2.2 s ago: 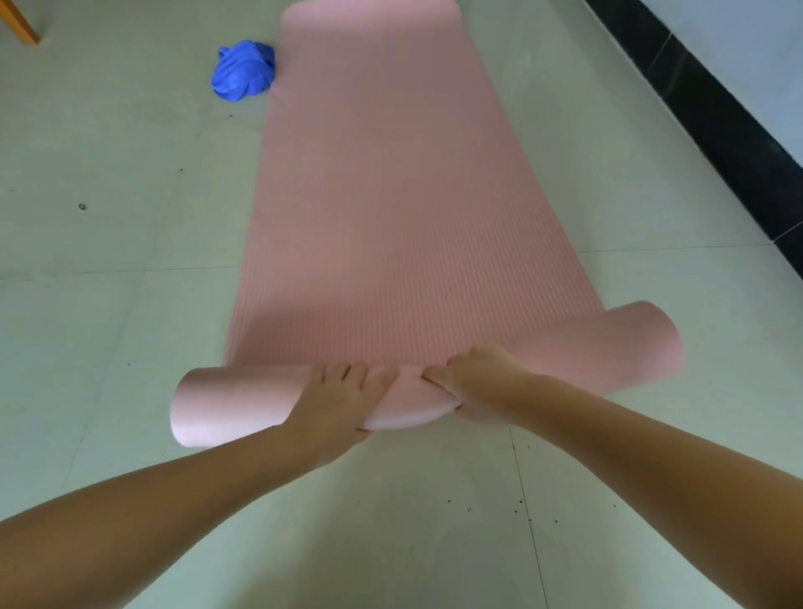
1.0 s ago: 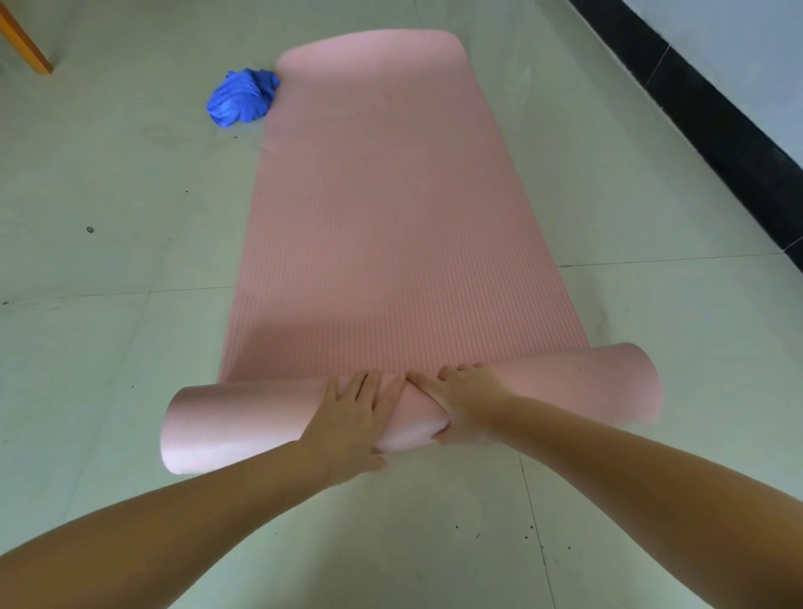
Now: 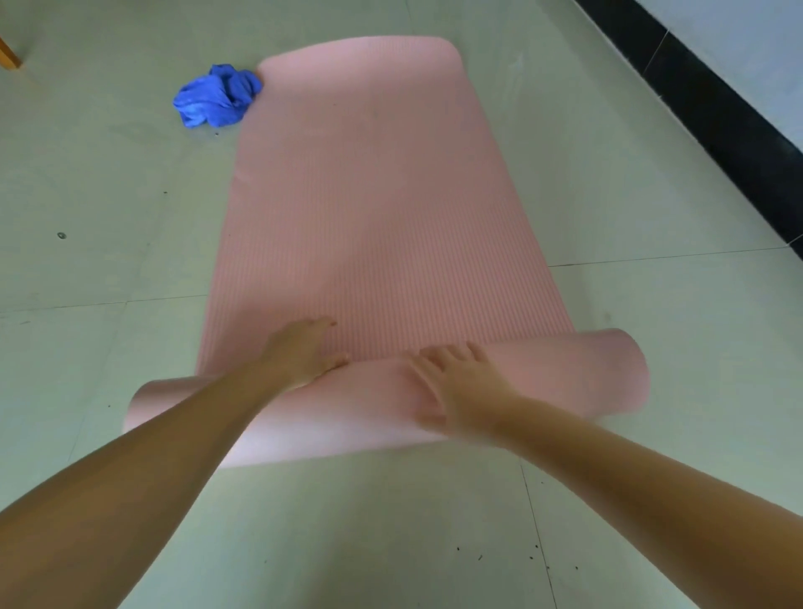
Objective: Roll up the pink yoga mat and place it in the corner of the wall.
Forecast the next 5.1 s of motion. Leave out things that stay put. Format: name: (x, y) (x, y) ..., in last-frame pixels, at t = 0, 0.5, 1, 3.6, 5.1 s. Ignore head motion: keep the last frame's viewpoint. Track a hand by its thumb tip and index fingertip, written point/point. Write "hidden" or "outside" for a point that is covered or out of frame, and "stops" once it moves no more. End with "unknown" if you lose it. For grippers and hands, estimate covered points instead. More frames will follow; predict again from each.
pink yoga mat: (383, 295) (386, 291) (386, 357) (381, 438) (386, 347)
left hand: (349, 357)/(336, 321) (361, 440)/(371, 345) (369, 507)/(402, 413) (351, 459)/(349, 394) (352, 326)/(324, 259)
right hand: (413, 410)/(404, 339) (419, 393)/(397, 332) (431, 480)/(407, 422) (422, 425)/(415, 388) (427, 333)/(425, 296)

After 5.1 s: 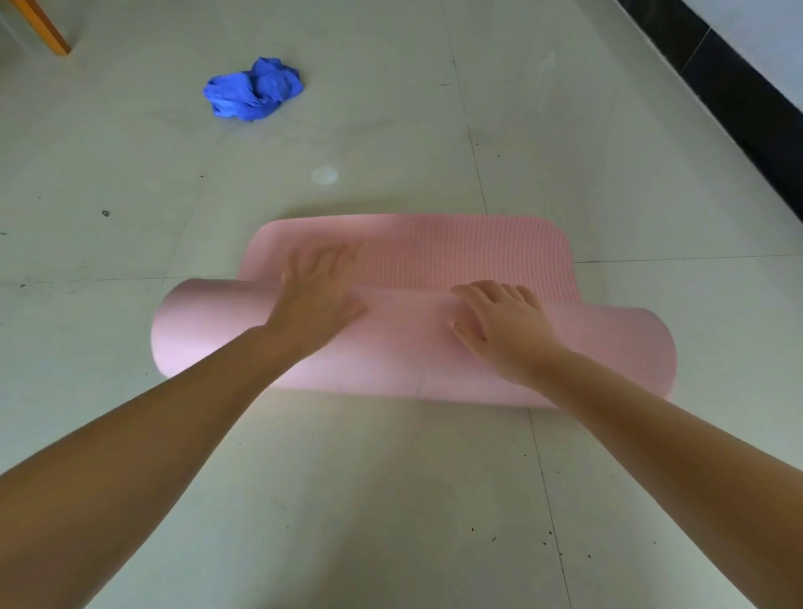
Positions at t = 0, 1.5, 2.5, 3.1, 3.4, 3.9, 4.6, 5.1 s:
pink yoga mat: (412, 329) (414, 253) hidden hidden hidden hidden hidden hidden
left hand: (380, 307)/(356, 242) (243, 234)/(247, 246) unknown
right hand: (452, 317)/(452, 282) (433, 230)/(432, 205) unknown

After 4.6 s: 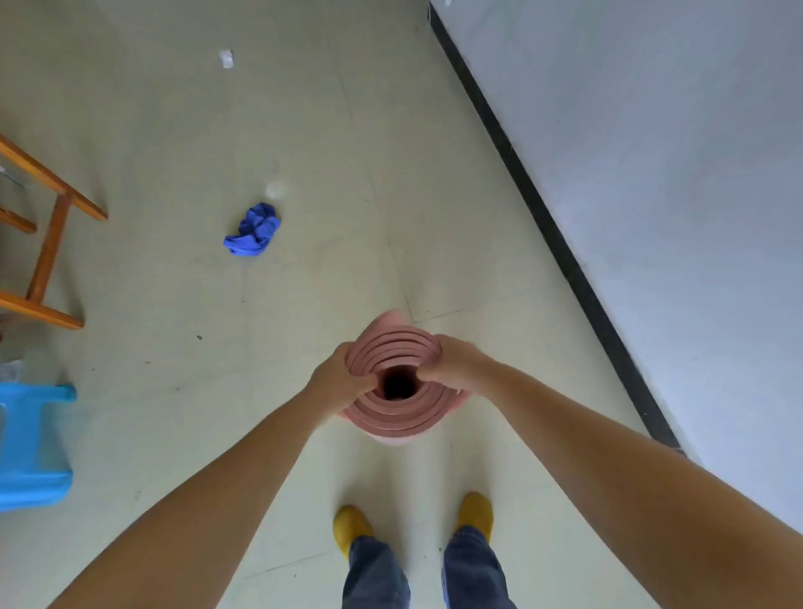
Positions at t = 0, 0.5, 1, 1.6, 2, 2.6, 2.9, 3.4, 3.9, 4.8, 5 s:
pink yoga mat: (400, 380) (500, 437) outside outside outside outside outside outside outside outside outside
left hand: (379, 377)/(369, 348) (493, 433)/(513, 389) outside outside unknown
right hand: (422, 370)/(418, 356) (545, 461)/(556, 432) outside unknown

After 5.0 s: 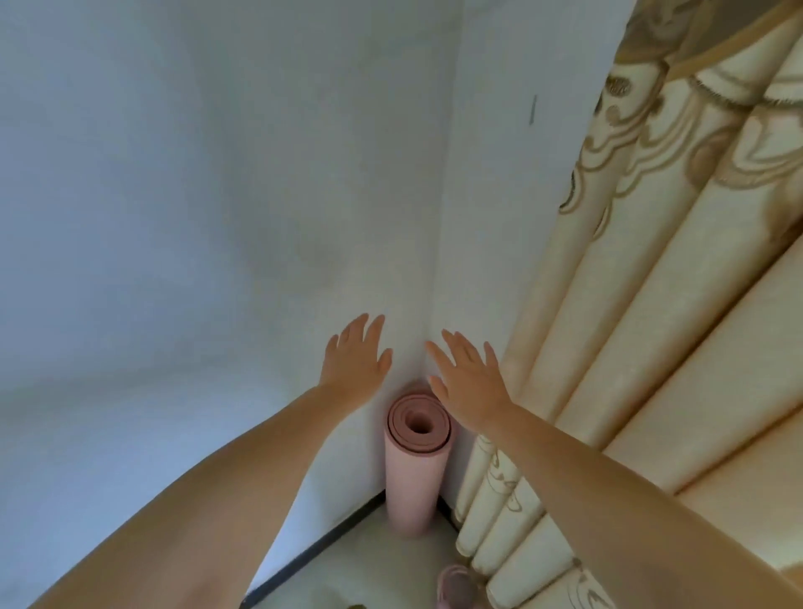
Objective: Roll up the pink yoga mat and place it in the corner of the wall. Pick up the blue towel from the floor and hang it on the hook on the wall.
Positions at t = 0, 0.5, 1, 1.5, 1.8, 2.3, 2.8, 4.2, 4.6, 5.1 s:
left hand: (387, 344)/(378, 309) (181, 601)/(140, 540) unknown
right hand: (431, 367)/(429, 336) (247, 605)/(224, 525) unknown

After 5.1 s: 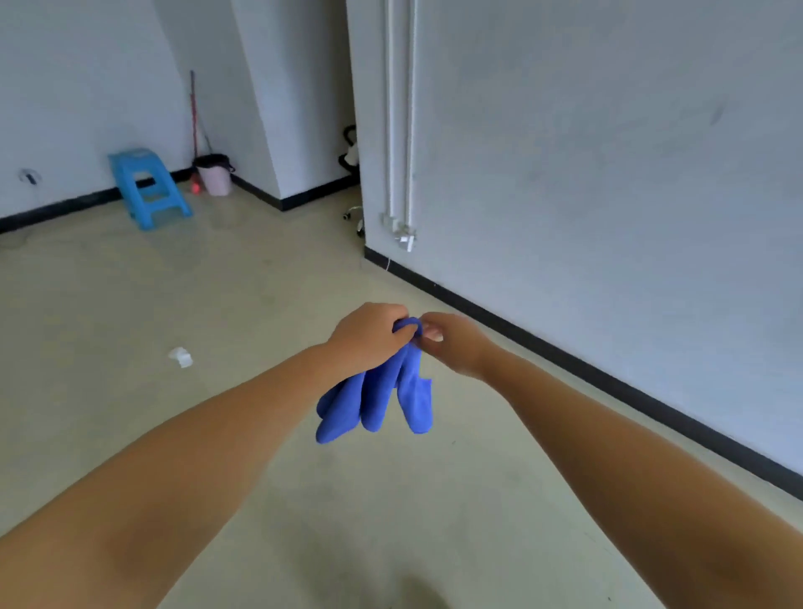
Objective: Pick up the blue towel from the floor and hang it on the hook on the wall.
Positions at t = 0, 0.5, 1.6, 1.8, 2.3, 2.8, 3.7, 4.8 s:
blue towel: (379, 383) outside hidden hidden hidden hidden hidden hidden
left hand: (409, 324)/(392, 337) outside unknown
right hand: (417, 340)/(414, 340) outside unknown

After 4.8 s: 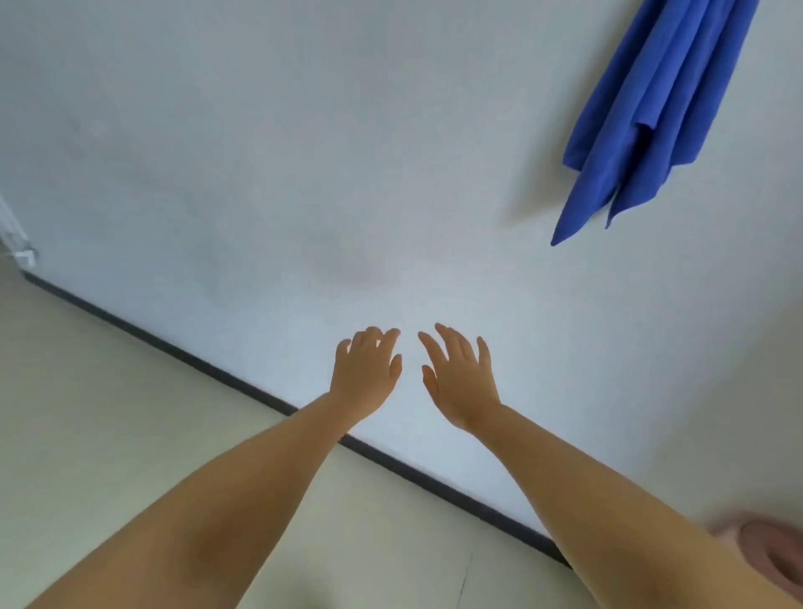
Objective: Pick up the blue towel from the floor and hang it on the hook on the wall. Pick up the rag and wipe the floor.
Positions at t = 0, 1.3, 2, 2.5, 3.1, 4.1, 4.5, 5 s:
left hand: (397, 351)/(395, 328) outside outside outside outside outside outside outside
right hand: (425, 366)/(424, 333) outside outside outside outside outside outside outside

